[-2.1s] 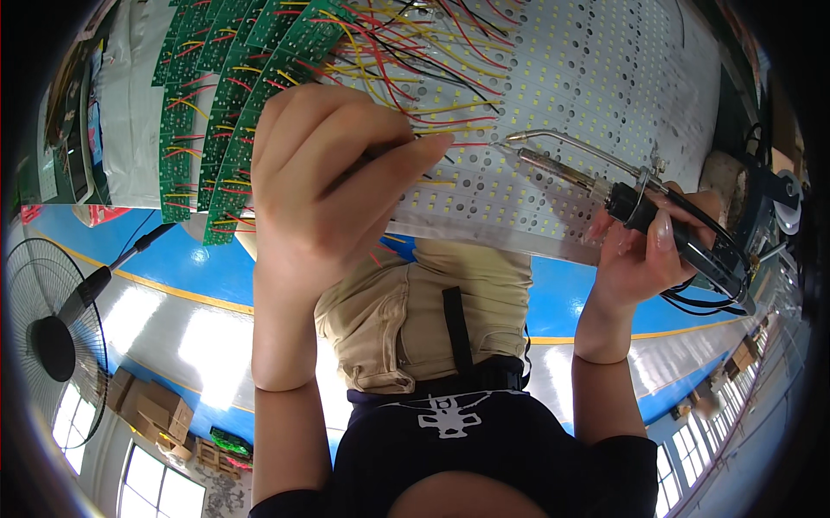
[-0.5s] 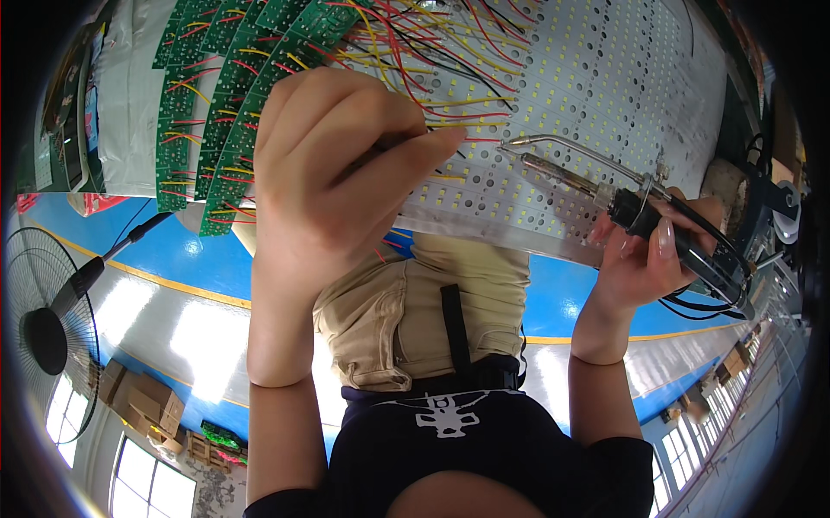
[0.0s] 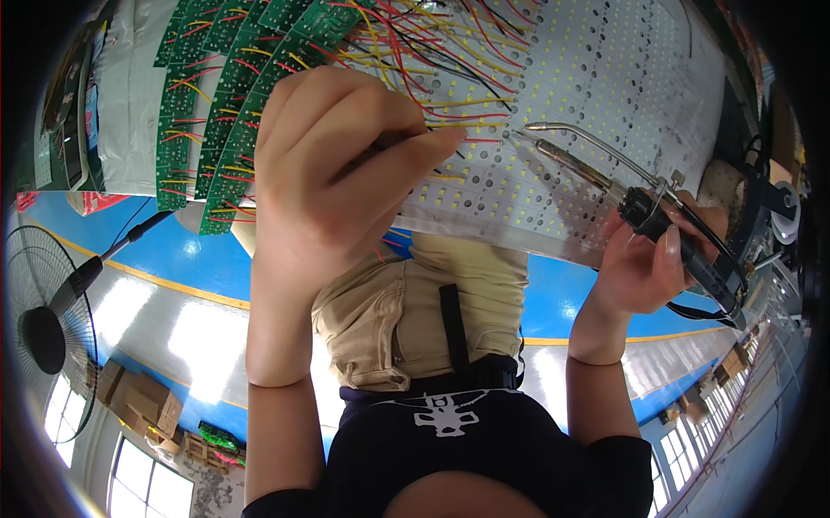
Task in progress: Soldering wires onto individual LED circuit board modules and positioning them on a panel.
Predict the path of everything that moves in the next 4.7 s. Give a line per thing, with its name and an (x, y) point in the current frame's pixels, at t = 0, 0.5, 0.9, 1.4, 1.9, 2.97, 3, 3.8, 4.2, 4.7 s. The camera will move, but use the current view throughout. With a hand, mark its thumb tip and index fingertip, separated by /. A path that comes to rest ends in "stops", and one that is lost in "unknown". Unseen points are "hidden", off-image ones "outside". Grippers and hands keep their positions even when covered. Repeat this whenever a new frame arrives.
soldering iron with solder feed tube: (641, 210) (629, 215) (632, 215) (628, 216) (629, 215) (625, 216) (625, 217) (626, 211) (624, 213) (629, 225)
right hand: (674, 235)/(678, 208) (634, 254)/(666, 222) (635, 253)/(665, 218) (632, 254)/(658, 218) (630, 255)/(659, 222) (626, 259)/(654, 226) (625, 259)/(654, 226) (626, 255)/(657, 222) (619, 255)/(653, 225) (633, 265)/(661, 228)

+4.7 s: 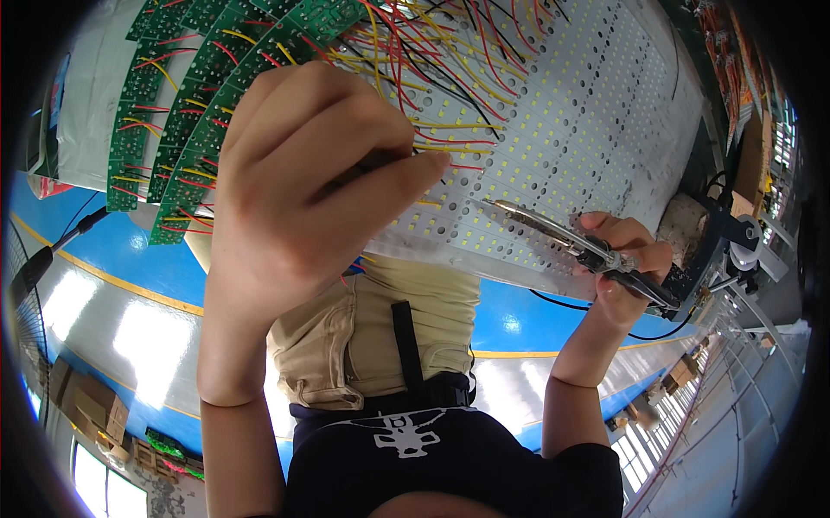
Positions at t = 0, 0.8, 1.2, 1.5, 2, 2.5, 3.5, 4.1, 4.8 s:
soldering iron with solder feed tube: (595, 254) (599, 248) (684, 344) (659, 329) (628, 295) (593, 257) stops
left hand: (384, 196)/(427, 157) (382, 189)/(431, 155) (383, 174)/(423, 152) (382, 161)/(422, 144) (396, 169)/(429, 149) (381, 200)/(425, 154) unknown
right hand: (597, 292)/(627, 259) (603, 294)/(635, 258) (676, 354)/(674, 350) (657, 336)/(655, 337) (632, 334)/(648, 310) (591, 290)/(614, 273) (590, 293)/(592, 270) (588, 297)/(591, 259) (592, 303)/(619, 279)

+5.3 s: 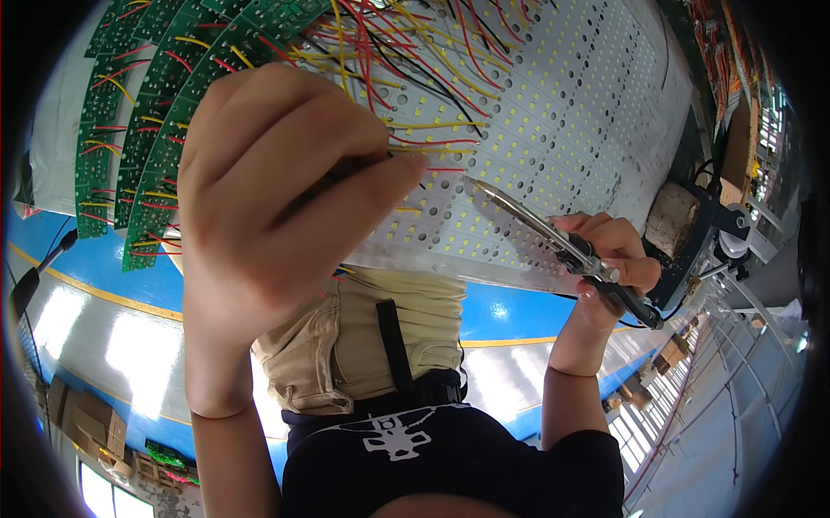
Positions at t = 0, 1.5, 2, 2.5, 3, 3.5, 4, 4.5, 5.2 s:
soldering iron with solder feed tube: (580, 255) (581, 249) (590, 240) (666, 226) (630, 209) (627, 202) (625, 204) (623, 205) (586, 239)
green circuit board strip with wires: (169, 140) (169, 140) (169, 140) (169, 140) (192, 117) (212, 80) (222, 76) (209, 86) (209, 86)
red wire: hidden hidden hidden hidden hidden hidden hidden (362, 239) (400, 206)
left hand: (354, 204)/(400, 154) (374, 166)/(407, 146) (387, 185)/(404, 154) (76, 227)/(45, 217) (143, 209)/(139, 190) (179, 162)/(188, 133) (186, 162)/(209, 135) (309, 209)/(324, 211) (345, 185)/(383, 169)
right hand: (573, 291)/(600, 273) (571, 273)/(601, 257) (593, 283)/(614, 248) (681, 249)/(671, 233) (657, 226)/(642, 216) (651, 221)/(638, 202) (647, 223)/(637, 200) (647, 223)/(637, 198) (618, 232)/(610, 232)

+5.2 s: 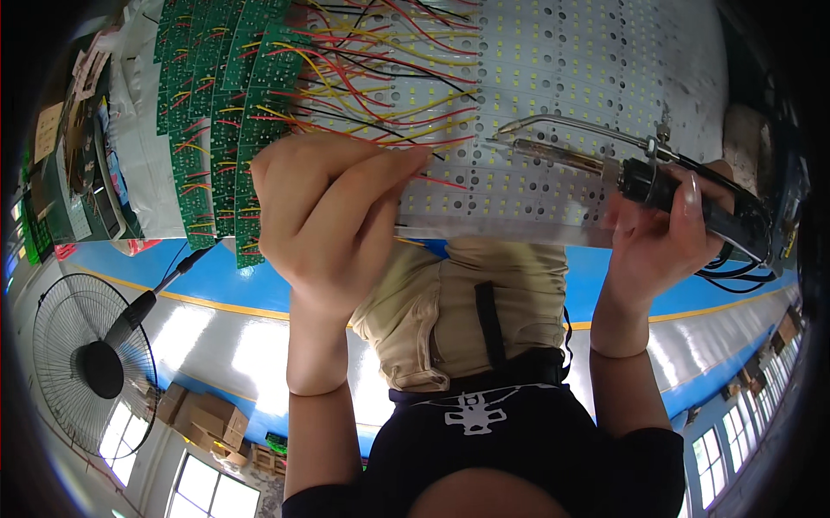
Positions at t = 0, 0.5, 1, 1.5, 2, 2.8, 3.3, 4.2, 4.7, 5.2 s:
soldering iron with solder feed tube: (646, 183) (644, 193) (640, 191) (637, 190) (631, 206) (646, 195) (650, 186) (642, 176) (632, 179) (630, 180)
red wire: (438, 181) (438, 181) (438, 181) (438, 181) (438, 181) (438, 181) (430, 227) (429, 180) (451, 161) (456, 161)
left hand: (391, 174)/(408, 154) (394, 175)/(420, 153) (394, 173)/(424, 152) (403, 174)/(425, 152) (402, 173)/(426, 154) (419, 177)/(422, 149) (401, 203)/(407, 159) (413, 192)/(402, 176) (417, 179)/(421, 159) (416, 176)/(421, 163)
right hand: (675, 167)/(672, 171) (670, 188)/(680, 185) (677, 188)/(669, 185) (671, 182)/(672, 183) (659, 227)/(676, 201) (681, 205)/(684, 188) (683, 183)/(679, 175) (674, 172)/(663, 175) (672, 183)/(657, 172) (667, 184)/(656, 170)

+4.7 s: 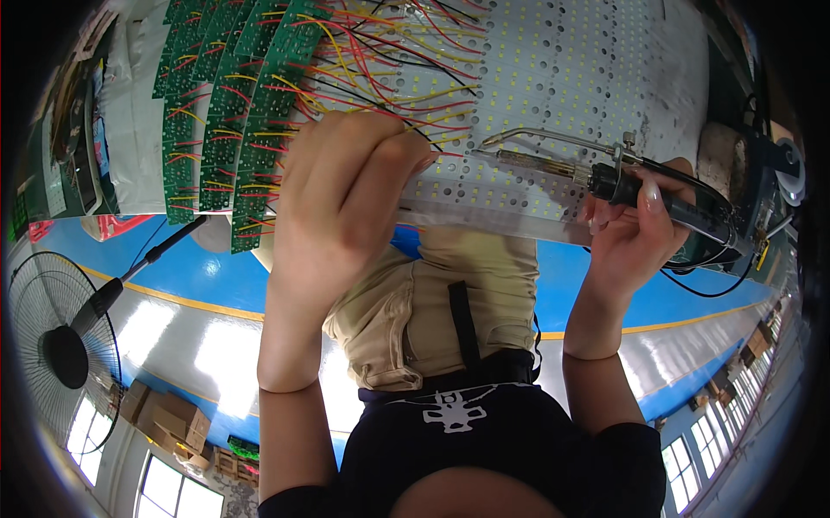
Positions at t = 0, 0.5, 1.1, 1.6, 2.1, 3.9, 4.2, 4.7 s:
soldering iron with solder feed tube: (611, 183) (609, 183) (607, 198) (628, 181) (611, 188) (614, 179) (612, 178) (610, 186)
left hand: (408, 169)/(417, 147) (406, 166)/(415, 152) (399, 173)/(415, 147) (401, 171)/(415, 147) (410, 154)/(416, 147) (402, 169)/(409, 152) (261, 208)/(249, 193) (247, 223)/(235, 211)
right hand: (648, 187)/(634, 177) (643, 187)/(633, 175) (627, 195)/(633, 186) (663, 189)/(652, 172) (640, 189)/(640, 182) (643, 182)/(640, 174) (641, 184)/(641, 169) (646, 199)/(638, 171)

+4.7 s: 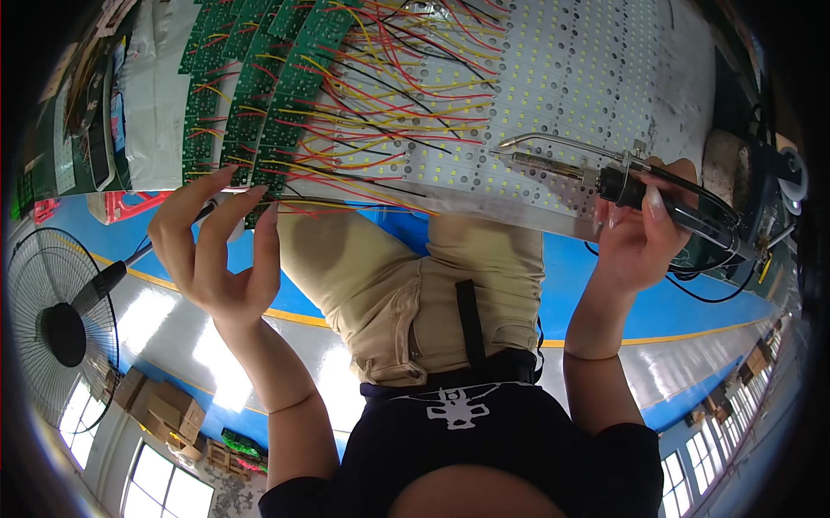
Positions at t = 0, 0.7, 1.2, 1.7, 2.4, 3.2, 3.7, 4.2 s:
soldering iron with solder feed tube: (620, 186) (645, 206) (615, 205) (615, 210) (629, 207) (613, 219) (612, 218) (667, 207)
green circuit board strip with wires: (288, 110) (292, 119) (286, 127) (284, 133) (286, 133) (289, 126) (285, 136) (293, 125)
left hand: (265, 203)/(254, 189) (289, 212)/(285, 199) (291, 213)/(281, 207) (287, 216)/(278, 208) (291, 218)/(281, 212) (289, 221)/(283, 210) (304, 223)/(294, 216) (328, 236)/(276, 198)
right hand: (654, 199)/(647, 173) (669, 224)/(664, 189) (627, 241)/(645, 212) (628, 239)/(648, 221) (640, 250)/(658, 217) (617, 258)/(643, 229) (622, 261)/(645, 225) (702, 245)/(697, 200)

